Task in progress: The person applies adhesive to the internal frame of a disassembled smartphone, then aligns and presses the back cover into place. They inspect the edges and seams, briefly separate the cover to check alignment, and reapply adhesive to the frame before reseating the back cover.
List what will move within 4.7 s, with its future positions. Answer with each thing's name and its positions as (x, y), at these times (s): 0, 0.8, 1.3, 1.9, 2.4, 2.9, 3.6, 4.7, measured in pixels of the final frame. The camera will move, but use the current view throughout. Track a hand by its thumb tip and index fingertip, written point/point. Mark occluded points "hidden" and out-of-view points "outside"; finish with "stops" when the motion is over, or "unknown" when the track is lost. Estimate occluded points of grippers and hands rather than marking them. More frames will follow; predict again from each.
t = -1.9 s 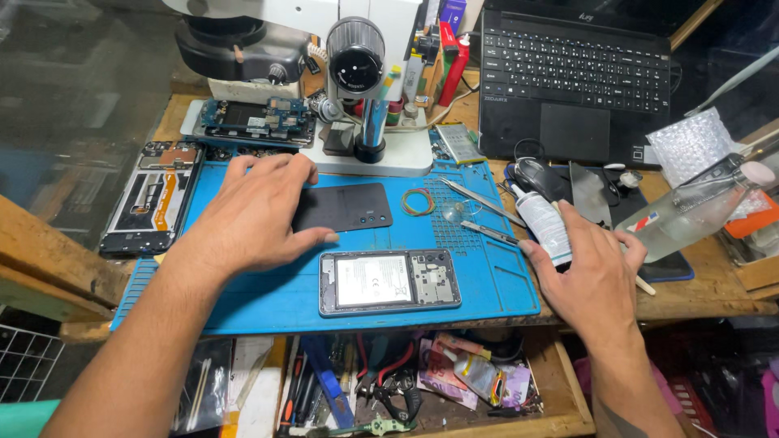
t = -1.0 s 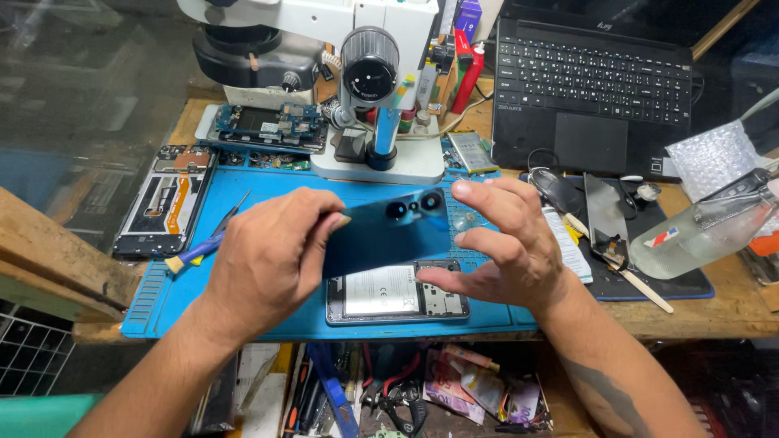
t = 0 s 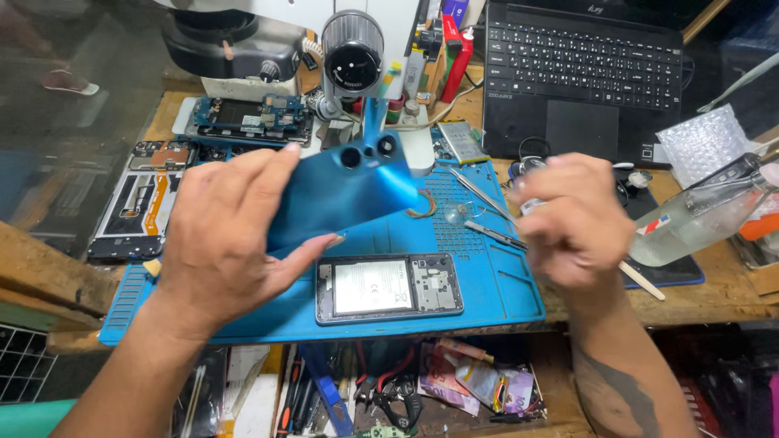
blue phone back cover: (341, 195) (407, 282) (404, 281) (405, 281) (402, 280) (410, 283) (410, 284) (402, 280)
left hand: (333, 239)/(297, 150) (390, 325)/(390, 249) (391, 323)/(388, 249) (392, 324)/(387, 250) (389, 324)/(386, 247) (411, 345)/(418, 256) (409, 346)/(429, 269) (397, 315)/(424, 271)
right hand: (489, 235)/(523, 210) (456, 321)/(457, 244) (454, 317)/(451, 244) (454, 317)/(446, 245) (453, 317)/(445, 248) (454, 312)/(458, 255) (451, 323)/(453, 259) (441, 312)/(430, 250)

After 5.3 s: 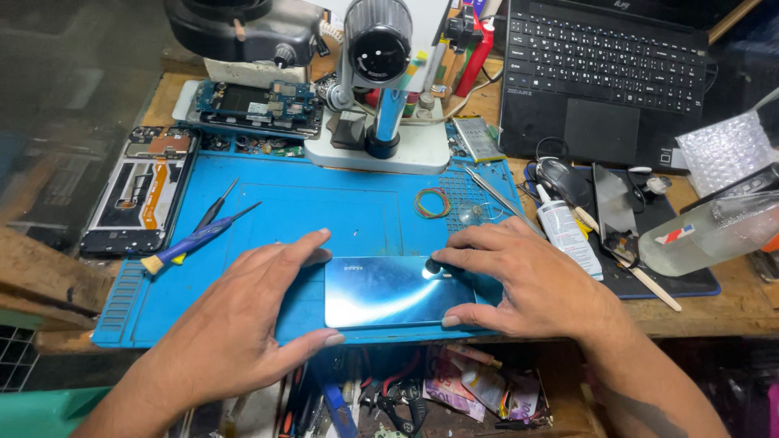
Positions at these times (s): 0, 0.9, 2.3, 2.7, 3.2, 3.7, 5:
blue phone back cover: (399, 291) (378, 291) (337, 291) (328, 299) (372, 280) (376, 288) (392, 293)
smartphone: (399, 293) (377, 294) (334, 294) (325, 302) (369, 283) (374, 291) (391, 295)
left hand: (336, 337)/(325, 228) (324, 336)/(311, 226) (302, 334)/(280, 248) (295, 338)/(280, 252) (285, 343)/(301, 296) (300, 370)/(324, 309) (329, 379)/(361, 308)
right hand: (451, 325)/(438, 260) (391, 333)/(382, 263) (318, 330)/(309, 259) (312, 333)/(301, 280) (330, 347)/(306, 313) (381, 354)/(362, 321) (420, 354)/(417, 312)

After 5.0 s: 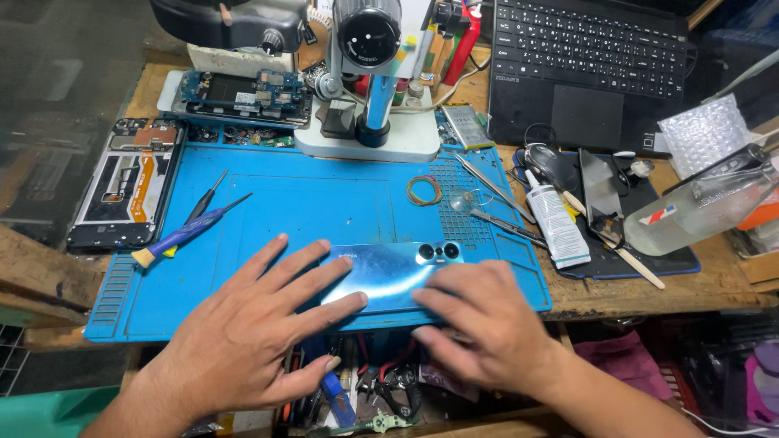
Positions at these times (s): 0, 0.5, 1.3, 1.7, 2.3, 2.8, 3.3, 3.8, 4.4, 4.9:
blue phone back cover: (392, 276) (401, 274) (422, 279) (423, 277) (424, 280) (419, 278) (434, 245) (389, 249) (382, 247) (381, 251)
smartphone: (392, 279) (401, 276) (422, 281) (422, 280) (424, 282) (419, 280) (434, 248) (389, 252) (381, 250) (381, 252)
left hand: (332, 362)/(362, 292) (374, 358)/(403, 282) (413, 314)/(412, 275) (412, 316)/(443, 272) (410, 321)/(415, 269) (397, 326)/(399, 243) (436, 267)/(428, 236) (367, 232)/(382, 200) (323, 217)/(389, 203) (316, 219)/(388, 216)
right hand: (421, 335)/(417, 294) (427, 338)/(428, 285) (490, 329)/(489, 284) (470, 327)/(478, 268) (566, 390)/(559, 308) outside/(616, 394) (533, 287)/(563, 191) (402, 359)/(373, 203) (388, 346)/(354, 201) (385, 350)/(351, 222)

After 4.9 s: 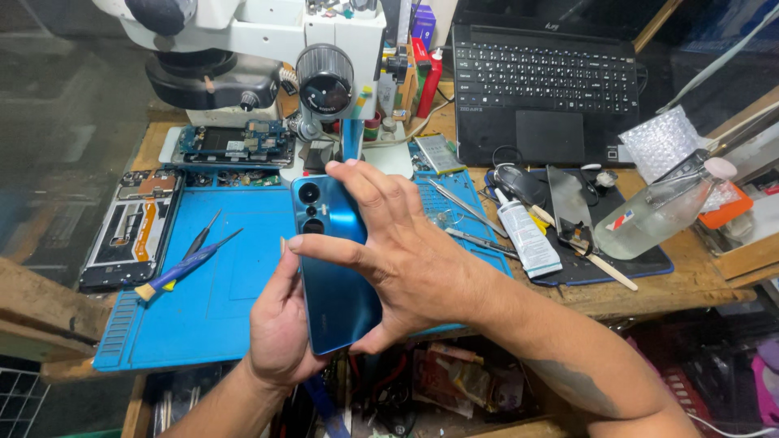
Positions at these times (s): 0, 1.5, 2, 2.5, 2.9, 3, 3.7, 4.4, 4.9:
smartphone: (337, 269) (276, 243) (287, 245) (291, 248) (294, 252) (294, 252) (318, 250) (337, 240) (333, 242)
clear suction cup: hidden (436, 223) (442, 195) (432, 202) (404, 211) (396, 214) (325, 238) (352, 244) (349, 247)
left hand: (283, 246)/(347, 238) (203, 238)/(315, 222) (223, 236)/(312, 210) (232, 240)/(325, 228) (234, 242)/(326, 227) (236, 241)/(327, 228) (288, 285)/(326, 231) (317, 285)/(356, 240) (326, 287)/(355, 237)
right hand: (348, 355)/(295, 243) (455, 228)/(443, 211) (456, 214)/(467, 210) (447, 219)/(456, 214) (446, 215)/(458, 213) (442, 218)/(453, 219) (338, 264)/(348, 262) (347, 271)/(381, 279) (346, 279)/(379, 262)

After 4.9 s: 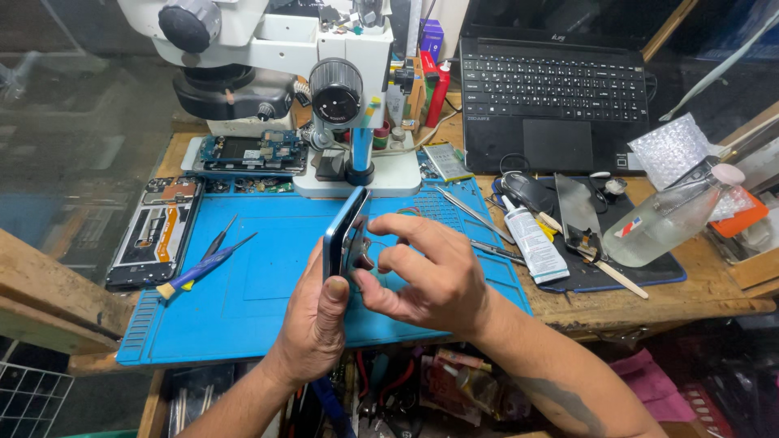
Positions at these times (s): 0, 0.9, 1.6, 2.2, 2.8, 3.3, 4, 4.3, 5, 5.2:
smartphone: (343, 243) (346, 241) (297, 250) (286, 260) (282, 266) (284, 270) stops
clear suction cup: (358, 248) (364, 250) (453, 236) stops
left hand: (335, 284)/(365, 240) (342, 283)/(361, 231) (263, 240)/(327, 228) (253, 252)/(292, 234) (256, 265)/(281, 240) (260, 271)/(288, 245) (254, 273)/(292, 246) stops
right hand: (355, 278)/(387, 263) (367, 254)/(403, 262) (386, 316)/(391, 255) (350, 316)/(354, 297) (346, 307)/(356, 296) (339, 307)/(356, 302) (342, 312)/(358, 303) stops

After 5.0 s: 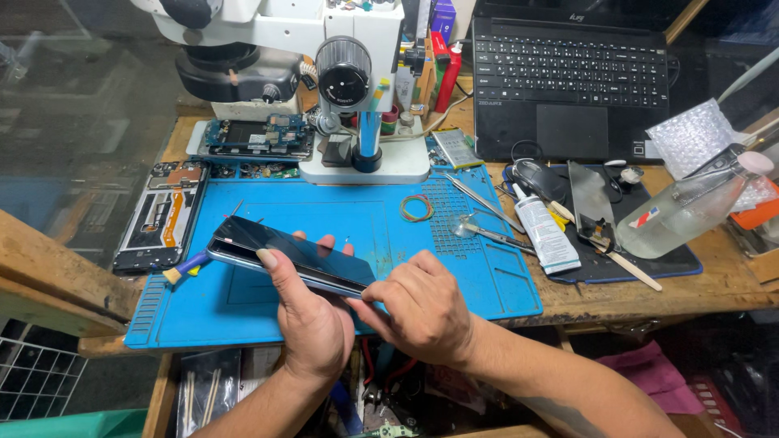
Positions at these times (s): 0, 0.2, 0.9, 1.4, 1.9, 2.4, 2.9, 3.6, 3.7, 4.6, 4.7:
smartphone: (293, 259) (295, 258) (297, 257) (297, 257) (295, 254) (356, 249) (387, 311) (395, 291) (396, 288) (408, 278) (402, 278)
left hand: (259, 261)/(302, 231) (259, 259)/(303, 232) (260, 256)/(309, 232) (259, 257)/(307, 230) (259, 254)/(308, 230) (326, 212)/(388, 240) (428, 266)/(416, 293) (427, 242)/(426, 254) (434, 256)/(417, 255) (386, 326)/(384, 226) (371, 328)/(371, 225)
right hand: (354, 302)/(370, 294) (354, 301)/(371, 295) (353, 309)/(372, 305) (354, 305)/(373, 303) (350, 311)/(370, 305) (421, 286)/(433, 235) (455, 294)/(445, 286) (447, 310)/(436, 261) (444, 309)/(434, 254) (441, 308)/(424, 252) (440, 304)/(422, 246)

